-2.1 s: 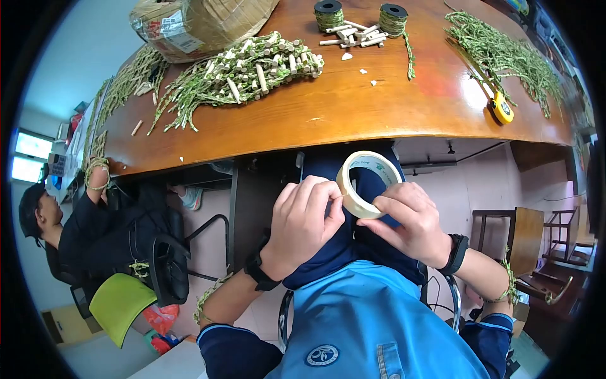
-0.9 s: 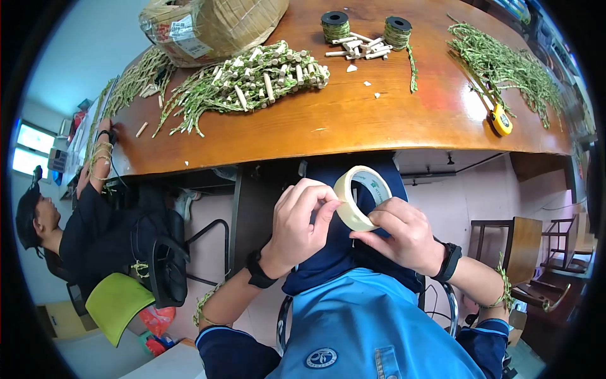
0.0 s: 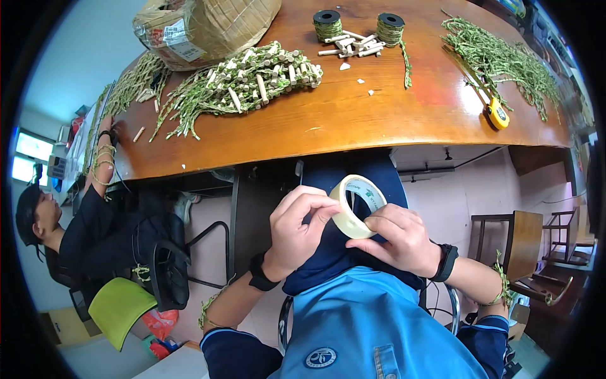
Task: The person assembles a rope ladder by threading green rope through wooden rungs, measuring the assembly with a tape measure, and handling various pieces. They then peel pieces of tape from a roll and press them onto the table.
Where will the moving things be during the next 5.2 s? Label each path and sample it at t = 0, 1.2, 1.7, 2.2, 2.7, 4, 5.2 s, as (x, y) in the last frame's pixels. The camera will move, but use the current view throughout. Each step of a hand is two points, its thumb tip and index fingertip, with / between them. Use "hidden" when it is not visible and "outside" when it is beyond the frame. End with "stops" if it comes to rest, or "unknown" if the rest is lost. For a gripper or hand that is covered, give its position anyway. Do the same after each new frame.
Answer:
roll of cream masking tape: (358, 206) (351, 207) (355, 212) (357, 218) (357, 220) (362, 220) (294, 192)
left hand: (336, 205)/(331, 202) (349, 227)/(350, 225) (348, 227)/(347, 223) (350, 230)/(349, 227) (349, 227)/(345, 223) (338, 224)/(333, 220) (287, 251)/(277, 191)
right hand: (352, 247)/(367, 226) (361, 217)/(352, 218) (361, 223)/(354, 225) (361, 223)/(358, 232) (360, 229)/(360, 237) (365, 236)/(367, 235) (315, 226)/(296, 210)

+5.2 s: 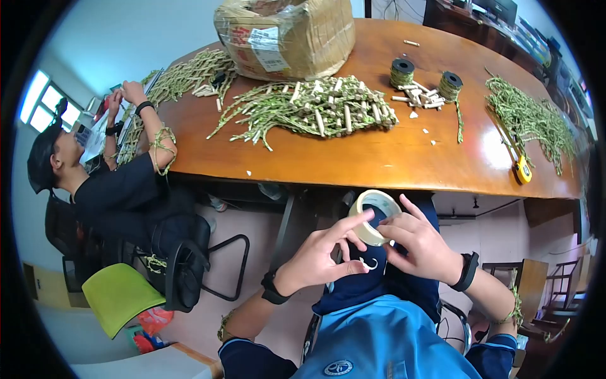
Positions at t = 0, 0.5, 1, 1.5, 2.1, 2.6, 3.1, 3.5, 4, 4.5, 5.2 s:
roll of cream masking tape: (375, 217) (364, 206) (226, 155) stops
small piece of masking tape: (365, 267) (353, 247) (303, 205) (266, 171) (305, 178) stops
left hand: (363, 268)/(368, 213) (358, 251)/(353, 214) (209, 161)/(217, 156) (268, 175)/(260, 166) (304, 181)/(302, 176) (305, 185)/(304, 177) (314, 190)/(309, 175) (391, 181)/(387, 172) (377, 167)/(373, 168) (373, 165)/(368, 169) (374, 162)/(369, 165)
right hand: (390, 249)/(379, 233) (375, 242)/(363, 222) (406, 235)/(407, 216) (418, 234)/(419, 215) (426, 235)/(427, 220) (420, 233)/(421, 220) (440, 226)/(441, 217) (470, 206)/(471, 197) (464, 157)/(464, 143) (458, 149)/(454, 137) (451, 152)/(450, 142)

